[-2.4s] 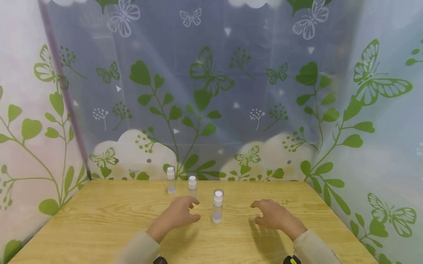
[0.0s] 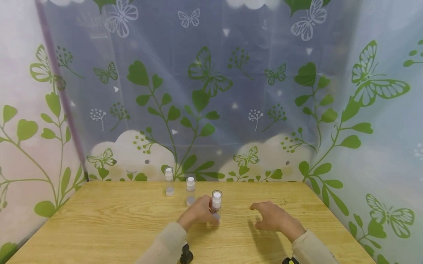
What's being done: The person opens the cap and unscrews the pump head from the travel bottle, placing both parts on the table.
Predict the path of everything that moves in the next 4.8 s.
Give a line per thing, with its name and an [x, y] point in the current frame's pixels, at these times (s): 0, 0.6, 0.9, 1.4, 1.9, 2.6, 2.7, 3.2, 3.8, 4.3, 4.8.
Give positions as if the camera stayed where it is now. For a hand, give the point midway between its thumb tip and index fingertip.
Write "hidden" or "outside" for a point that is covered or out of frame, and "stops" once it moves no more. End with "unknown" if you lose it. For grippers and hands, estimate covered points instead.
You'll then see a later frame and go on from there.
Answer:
clear travel bottle: [216, 213] [215, 213] [213, 213] [206, 213] [201, 219] [200, 221] [200, 221] [201, 224] [199, 234] stops
clear plastic cap: [217, 196] [217, 196] [217, 195] [216, 200] [216, 208] [217, 211] [217, 212] [218, 216] [218, 226] [217, 229] [217, 230]
white pump head: [217, 201] [216, 201] [215, 200] [214, 204] [213, 211] [213, 214] [213, 214] [214, 218] [213, 228] [213, 230] [213, 232]
left hand: [217, 214] [217, 214] [215, 213] [208, 216] [203, 222] [204, 223] [203, 223] [203, 226] [202, 232] [202, 234] [202, 236]
right hand: [250, 214] [250, 215] [250, 214] [249, 213] [248, 212] [240, 209] [240, 209] [235, 207] [226, 212] [221, 216] [218, 221]

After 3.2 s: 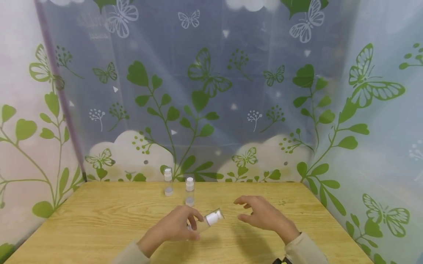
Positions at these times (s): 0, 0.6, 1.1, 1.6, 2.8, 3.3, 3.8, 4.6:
clear travel bottle: [200, 224] [198, 233] [197, 235] [198, 236] [197, 236] [197, 237] [198, 239] [202, 239]
clear plastic cap: [217, 216] [217, 226] [216, 229] [216, 230] [216, 232] [217, 234] [218, 237] [221, 235]
white pump head: [213, 218] [213, 228] [212, 230] [212, 232] [212, 233] [211, 234] [212, 237] [216, 237]
left hand: [203, 226] [202, 232] [201, 234] [201, 236] [200, 236] [200, 237] [200, 239] [204, 238]
right hand: [234, 207] [226, 212] [221, 216] [217, 220] [212, 224] [210, 230] [211, 233] [214, 231]

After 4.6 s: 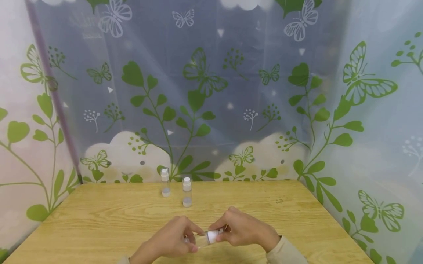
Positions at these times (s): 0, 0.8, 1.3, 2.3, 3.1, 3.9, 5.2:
clear travel bottle: [200, 239] [198, 237] [190, 237] [184, 235] stops
clear plastic cap: [219, 235] [217, 233] [221, 224] [224, 231] [224, 228] [230, 223] [245, 209]
white pump head: [213, 236] [211, 234] [204, 233] [198, 232] stops
left hand: [201, 238] [198, 236] [189, 235] [183, 234] stops
right hand: [212, 231] [210, 228] [221, 218] [222, 227] [222, 224] [228, 220] [242, 208]

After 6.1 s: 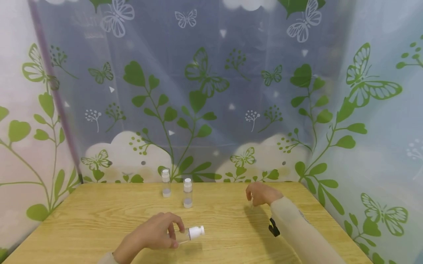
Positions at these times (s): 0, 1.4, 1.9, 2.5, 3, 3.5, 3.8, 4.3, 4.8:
clear plastic cap: [252, 202] [233, 198] [232, 199] [231, 199] hidden hidden hidden [233, 197] [233, 197]
right hand: [250, 199] [232, 194] [231, 195] [230, 196] [224, 187] [218, 200] [215, 208] [216, 213] [213, 216]

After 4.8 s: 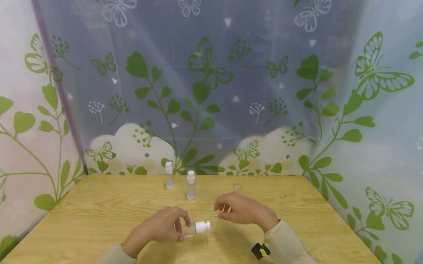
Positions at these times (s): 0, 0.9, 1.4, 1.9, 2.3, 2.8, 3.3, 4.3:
left hand: [188, 229] [190, 230] [193, 230] [193, 232] [194, 232] [195, 233] [194, 231] [196, 229]
right hand: [216, 209] [205, 220] [205, 223] [205, 224] [205, 225] [204, 229] [204, 228] [204, 221]

